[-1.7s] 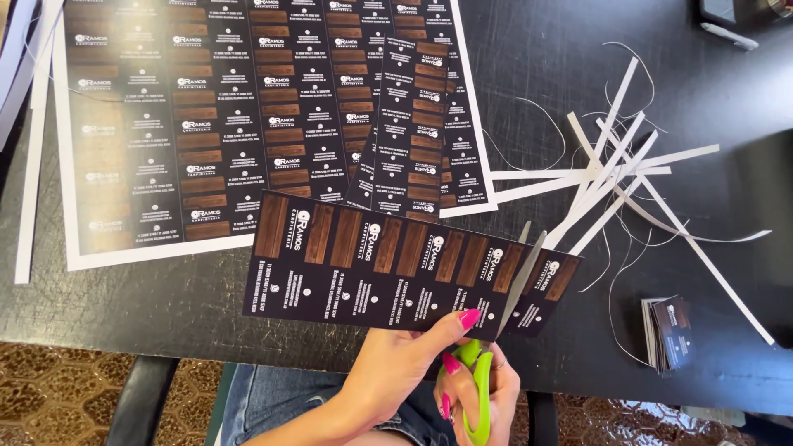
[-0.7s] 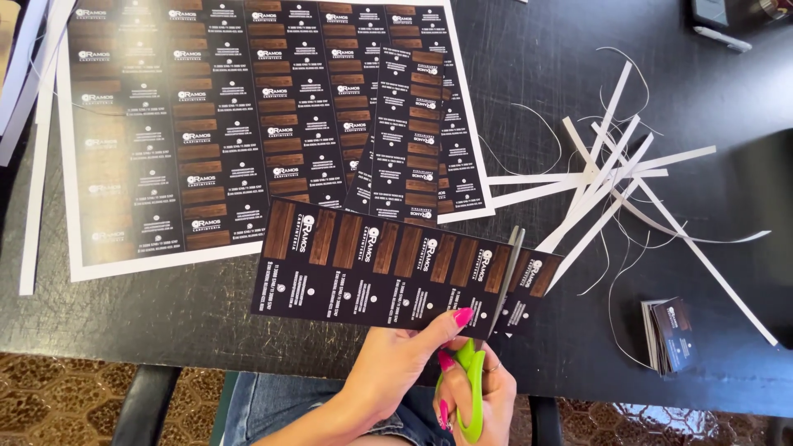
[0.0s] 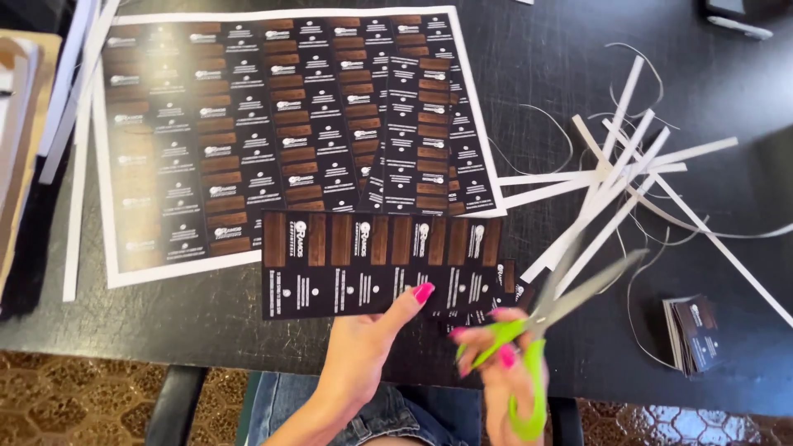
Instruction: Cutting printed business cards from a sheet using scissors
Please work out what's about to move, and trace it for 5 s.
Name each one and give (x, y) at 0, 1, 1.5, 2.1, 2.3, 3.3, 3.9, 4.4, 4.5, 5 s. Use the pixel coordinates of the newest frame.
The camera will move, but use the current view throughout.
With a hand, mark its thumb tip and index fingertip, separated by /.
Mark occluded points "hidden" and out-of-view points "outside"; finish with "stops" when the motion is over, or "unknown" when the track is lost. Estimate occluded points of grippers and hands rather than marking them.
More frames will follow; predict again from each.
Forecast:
green-handled scissors: (535, 325) (464, 344) (464, 343) (468, 341) (470, 341) (490, 344) (486, 343) (482, 340) (474, 333) (544, 303)
strip of printed business cards: (380, 264) (415, 261) (414, 260) (416, 259) (418, 259) (435, 276) (434, 275) (429, 272) (412, 270) (406, 270)
left hand: (432, 292)/(362, 332) (455, 296)/(435, 315) (456, 295)/(441, 317) (457, 297)/(457, 303) (457, 297)/(457, 300) (472, 320)/(444, 343) (472, 318)/(454, 337) (473, 316)/(445, 343) (468, 307)/(446, 344) (421, 298)/(359, 341)
right hand: (501, 346)/(497, 320) (425, 384)/(431, 344) (430, 380)/(433, 347) (426, 372)/(433, 354) (428, 373)/(433, 357) (442, 368)/(449, 364) (442, 370)/(447, 366) (441, 360)/(441, 355) (437, 352)/(435, 347) (487, 310)/(514, 290)

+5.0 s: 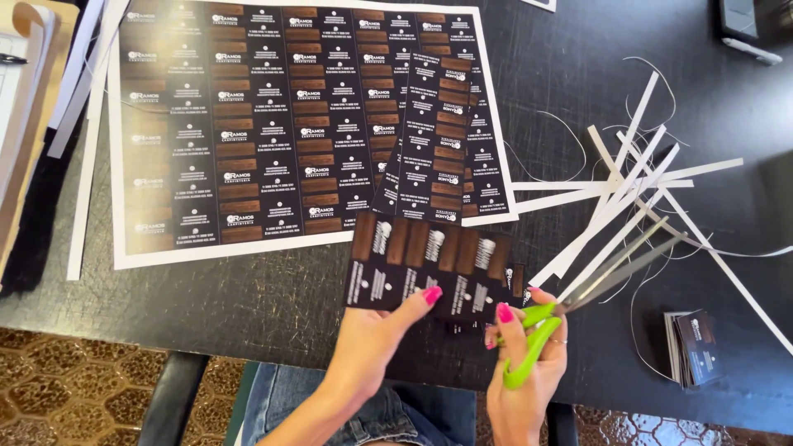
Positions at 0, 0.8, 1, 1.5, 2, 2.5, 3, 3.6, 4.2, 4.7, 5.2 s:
green-handled scissors: (560, 310) (460, 334) (461, 333) (463, 331) (462, 332) (463, 329) (462, 329) (492, 335) (490, 334) (481, 328) (538, 314)
strip of printed business cards: (428, 268) (439, 250) (440, 248) (440, 248) (438, 249) (438, 247) (438, 247) (469, 280) (470, 277) (440, 270) (440, 250)
left hand: (440, 297)/(377, 336) (447, 280)/(445, 277) (449, 279)/(444, 278) (447, 280)/(444, 282) (448, 282)/(446, 283) (446, 281)/(446, 279) (448, 281)/(444, 280) (479, 312)/(455, 346) (480, 312)/(455, 346) (470, 302)/(444, 320) (418, 278)/(390, 298)
right hand: (503, 313)/(530, 295) (420, 370)/(432, 334) (420, 367)/(432, 331) (422, 366)/(435, 326) (425, 362)/(428, 340) (425, 368)/(429, 344) (425, 359)/(426, 346) (451, 350)/(466, 366) (452, 348)/(459, 364) (444, 344)/(444, 337) (503, 328)/(504, 303)

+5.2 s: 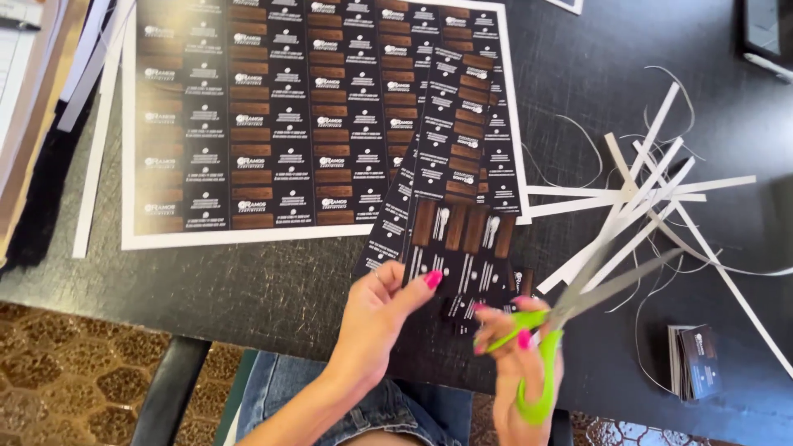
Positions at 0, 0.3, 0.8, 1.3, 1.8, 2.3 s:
green-handled scissors: (554, 321) (468, 346) (473, 340) stops
strip of printed business cards: (458, 251) (486, 252) (491, 260) (493, 258) (500, 266) (501, 267)
left hand: (435, 279)/(405, 297) (456, 286)/(433, 305) (459, 293)/(425, 310) (462, 293)/(428, 310) (466, 296)/(423, 314) (468, 297)/(428, 315)
right hand: (518, 333)/(518, 308) (425, 389)/(434, 347) (428, 375)/(442, 344) (430, 372)/(441, 337) (432, 369)/(440, 346) (434, 374)/(438, 355)

